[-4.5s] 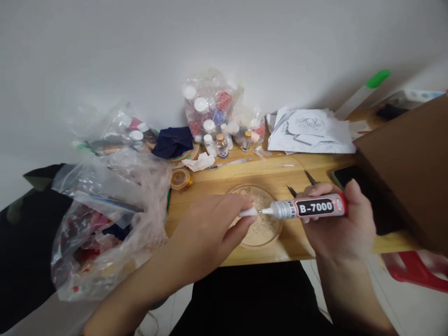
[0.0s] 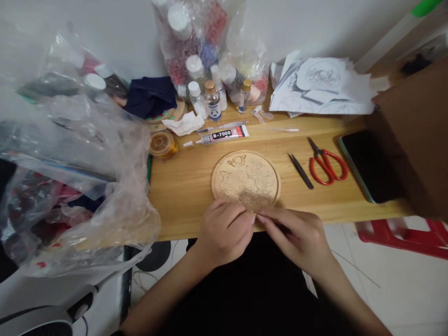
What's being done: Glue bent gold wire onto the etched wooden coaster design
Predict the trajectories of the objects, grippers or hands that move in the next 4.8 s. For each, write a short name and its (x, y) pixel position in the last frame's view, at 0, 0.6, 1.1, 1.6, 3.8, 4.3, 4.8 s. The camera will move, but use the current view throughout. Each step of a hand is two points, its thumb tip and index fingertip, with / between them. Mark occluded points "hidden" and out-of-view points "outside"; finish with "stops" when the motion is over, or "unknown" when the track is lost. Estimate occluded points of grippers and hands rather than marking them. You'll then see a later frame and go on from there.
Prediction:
round etched wooden coaster: (246, 181) (246, 181) (246, 181) (246, 181) (239, 197) stops
thin gold wire: (255, 215) (253, 211) (253, 202) (255, 198) (274, 213) (276, 215) (244, 213)
right hand: (263, 218)/(257, 215) (260, 210)/(254, 211) (260, 206)/(255, 202) (261, 200)/(256, 199) unknown

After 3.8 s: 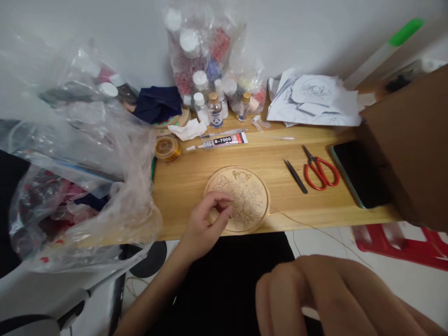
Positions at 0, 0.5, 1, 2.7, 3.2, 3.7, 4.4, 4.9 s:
thin gold wire: (270, 214) (271, 215) (242, 214) (254, 211) (251, 209) (246, 218) (243, 218) (253, 209)
large clear plastic bag of craft supplies: (85, 187) (85, 187) (85, 187) hidden hidden (71, 178) (77, 178) (54, 182)

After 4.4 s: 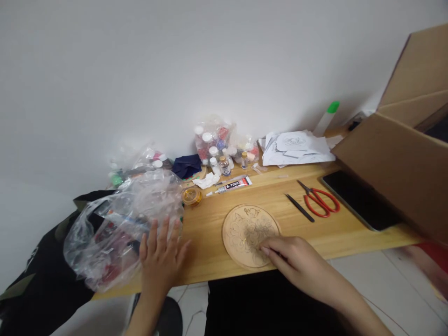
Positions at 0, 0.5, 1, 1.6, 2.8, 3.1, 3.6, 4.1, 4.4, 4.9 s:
thin gold wire: (258, 247) (267, 240) (249, 240) (251, 242) (257, 238) (258, 238) (259, 238) (259, 238) (258, 236) (257, 232)
large clear plastic bag of craft supplies: (125, 229) (105, 235) (116, 229) stops
left hand: (179, 241)/(172, 221) (154, 241)/(148, 225) (237, 248)/(243, 238) (243, 244)/(248, 242) (254, 239)/(256, 244) (256, 243)/(257, 243) (256, 240)/(258, 252) (253, 238)/(257, 253) (250, 236)/(253, 252) (249, 233)/(251, 242)
right hand: (266, 248)/(270, 265) (269, 240)/(272, 255) (256, 245)/(251, 250) (257, 247)/(251, 250) (264, 241)/(259, 240) (265, 239)/(260, 236) stops

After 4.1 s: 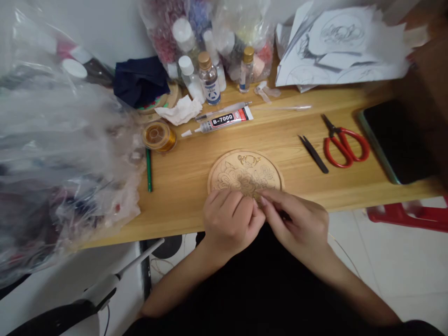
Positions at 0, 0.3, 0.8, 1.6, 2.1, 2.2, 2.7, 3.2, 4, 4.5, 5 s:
thin gold wire: (258, 198) (256, 195) (256, 190) (257, 193) (268, 193) (268, 193) (289, 177) (286, 178) (269, 170) (271, 179) (276, 216)
left hand: (249, 198)/(251, 215) (244, 196)/(247, 213) (243, 192)/(245, 203) (243, 193)/(245, 203) (245, 197)/(245, 204) (248, 198)/(249, 203) (259, 205)/(249, 176) (235, 206)/(231, 166) (242, 176)/(247, 173) (265, 185)/(261, 176) (247, 201)/(269, 203)
right hand: (264, 200)/(260, 197) (264, 200)/(257, 197) (266, 199)/(260, 196) (266, 201)/(261, 199) (274, 197)/(267, 195) (277, 197)/(270, 195) (294, 182)/(291, 183) (290, 182)/(288, 181) (277, 179)/(272, 174) (284, 189)/(281, 184) (317, 191)/(306, 186)

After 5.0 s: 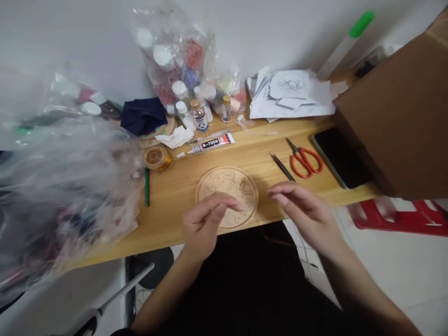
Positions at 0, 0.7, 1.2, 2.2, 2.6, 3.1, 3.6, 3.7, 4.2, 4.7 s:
thin gold wire: (245, 212) (222, 241) (232, 244) (254, 271) (254, 271) (251, 264) (246, 247) (246, 246) (244, 240) (245, 235)
black tweezers: (283, 168) (279, 179) (268, 228) (265, 268) (266, 270) (260, 266) (254, 249) (253, 247) (251, 243) (251, 239)
left hand: (226, 203)/(240, 203) (217, 219)/(222, 221) (235, 229)/(240, 233) (246, 256)/(255, 250) (247, 258)/(255, 247) (247, 256)/(253, 245) (239, 245)/(248, 238) (240, 244)/(248, 238) (241, 238)/(248, 234) (240, 235)/(248, 230)
right hand: (277, 194)/(270, 192) (276, 177)/(276, 174) (258, 235)/(249, 225) (265, 279)/(250, 274) (267, 279)/(256, 279) (265, 268)/(253, 270) (261, 250)/(248, 247) (261, 248)/(246, 248) (256, 242)/(248, 243) (257, 237)/(250, 242)

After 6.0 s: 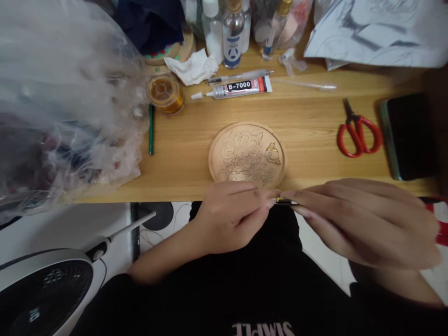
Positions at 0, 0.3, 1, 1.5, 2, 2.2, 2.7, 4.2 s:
thin gold wire: (277, 199) (274, 196) (261, 186) (274, 192) (277, 197) (279, 199) (284, 198) (293, 199)
black tweezers: (288, 203) (289, 197) (316, 187) (313, 195) (311, 204) (310, 204) (308, 195) hidden
left hand: (272, 199)/(280, 206) (270, 193)/(275, 205) (269, 172)/(277, 175) (267, 176)/(283, 175) (258, 184)/(276, 176) (262, 188)/(274, 177) (268, 190)/(284, 177) (272, 190)/(287, 188)
right hand: (295, 204)/(287, 199) (291, 202)/(285, 196) (295, 195)/(295, 188) (292, 201)/(290, 189) (296, 210)/(296, 201) (296, 208)/(295, 207) (294, 199)/(293, 204) unknown

